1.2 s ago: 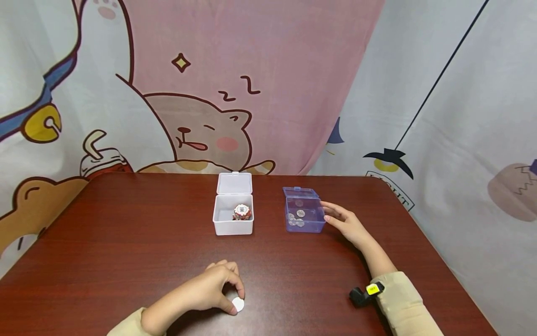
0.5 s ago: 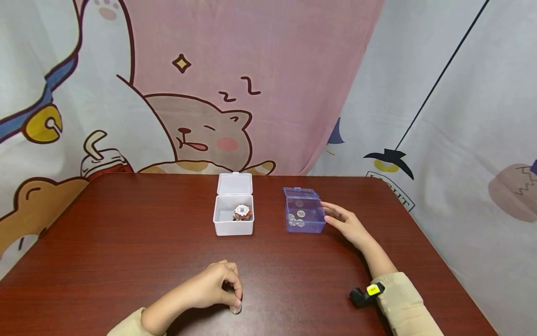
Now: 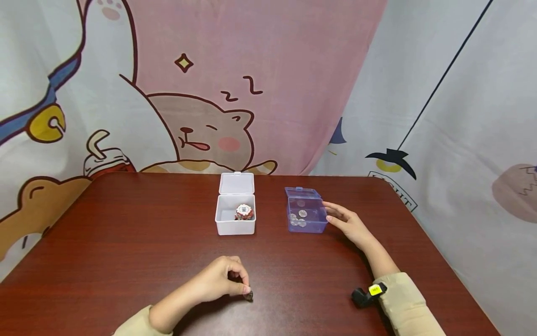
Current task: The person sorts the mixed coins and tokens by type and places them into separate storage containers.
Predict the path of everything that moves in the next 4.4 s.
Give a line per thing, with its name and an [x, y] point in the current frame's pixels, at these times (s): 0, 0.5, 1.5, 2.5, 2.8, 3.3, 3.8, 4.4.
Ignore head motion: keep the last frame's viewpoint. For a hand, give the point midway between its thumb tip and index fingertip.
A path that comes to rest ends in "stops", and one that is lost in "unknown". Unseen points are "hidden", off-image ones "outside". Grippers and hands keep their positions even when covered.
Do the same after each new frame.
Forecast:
silver coin: [249, 296] [266, 276] [295, 246] [300, 209] [300, 206] [299, 207] [299, 214] [299, 214]
left hand: [254, 291] [269, 273] [298, 244] [302, 208] stops

